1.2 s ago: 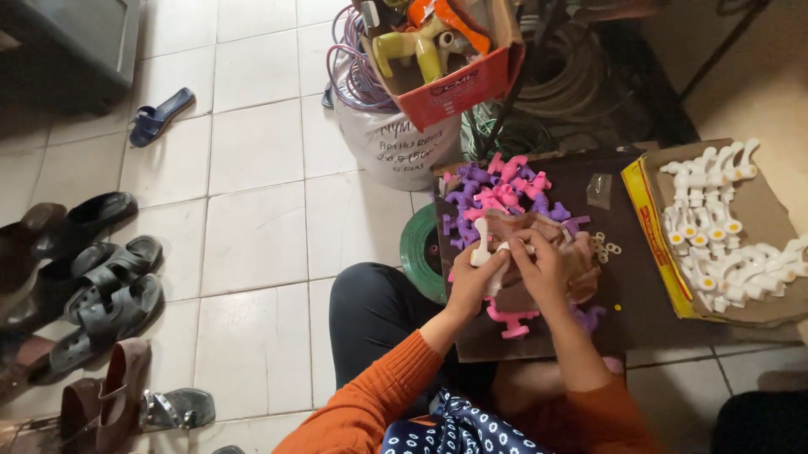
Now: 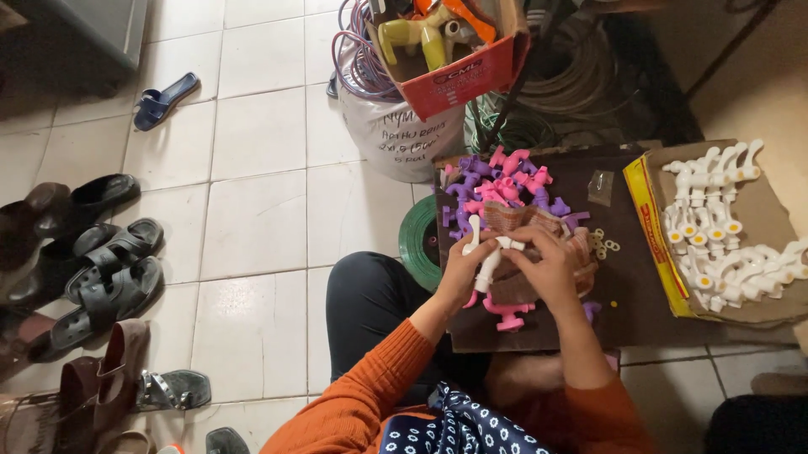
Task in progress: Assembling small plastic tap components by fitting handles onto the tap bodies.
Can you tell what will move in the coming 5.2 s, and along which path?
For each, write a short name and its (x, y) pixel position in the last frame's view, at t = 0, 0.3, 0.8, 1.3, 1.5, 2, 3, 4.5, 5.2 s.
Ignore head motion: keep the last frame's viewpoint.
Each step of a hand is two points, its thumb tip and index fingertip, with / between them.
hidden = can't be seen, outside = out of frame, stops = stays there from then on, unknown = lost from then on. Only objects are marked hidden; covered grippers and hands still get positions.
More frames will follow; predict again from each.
small white valve stem: (511, 243) (511, 240) (511, 240) (513, 242) (515, 241) (544, 241) hidden (525, 247) (509, 246)
small beige washer ring: hidden hidden hidden hidden hidden hidden (519, 241) (497, 246) hidden
left hand: (498, 242)/(496, 235) (500, 242)/(497, 233) (499, 239)/(495, 230) (505, 236)/(506, 234) (499, 242)/(497, 238) (499, 231)/(506, 231) (498, 241)/(500, 243) (488, 246)/(498, 251) (500, 244)/(505, 252)
right hand: (501, 250)/(508, 235) (504, 249)/(510, 235) (496, 250)/(508, 227) (500, 254)/(505, 232) (501, 247)/(509, 234) (586, 226)/(588, 217) (517, 240)/(525, 230) (520, 250)/(517, 240) (502, 249)/(503, 241)

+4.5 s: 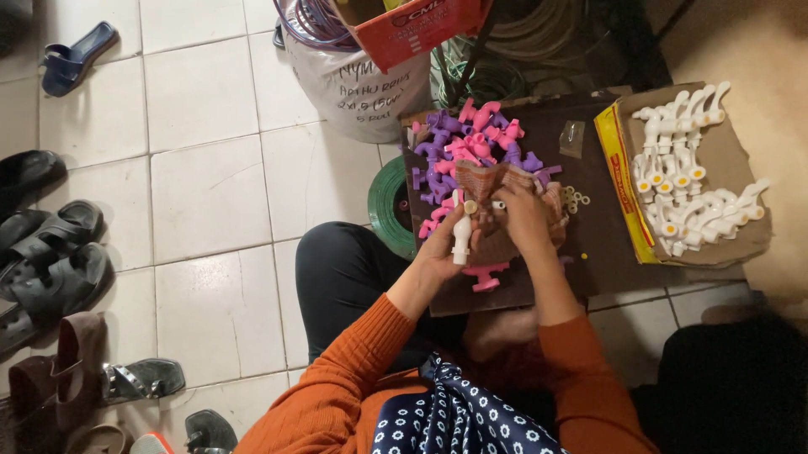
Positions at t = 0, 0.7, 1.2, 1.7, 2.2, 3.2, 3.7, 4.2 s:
white plastic tap body: (462, 233) (468, 235) (468, 235) (469, 233) (470, 230) (483, 239) stops
white lever tap handle: (456, 199) (453, 203) (447, 207) (446, 207) (449, 203) (460, 211) (460, 212) (460, 221)
small white valve stem: (499, 206) (484, 209) (479, 208) (481, 207) (485, 203) (511, 217) (508, 218) hidden
left hand: (461, 208)/(472, 212) (473, 205)/(479, 212) (471, 205)/(471, 208) (471, 203)/(469, 204) (469, 203)/(468, 206) (481, 221)/(482, 214) (485, 217)/(487, 211) (487, 236)/(481, 216)
right hand: (494, 209)/(491, 199) (477, 212)/(478, 204) (471, 212)/(474, 201) (467, 217)/(473, 192) (473, 209)/(479, 193) (498, 198)/(503, 203) (488, 204)/(499, 201) (501, 198)/(509, 212)

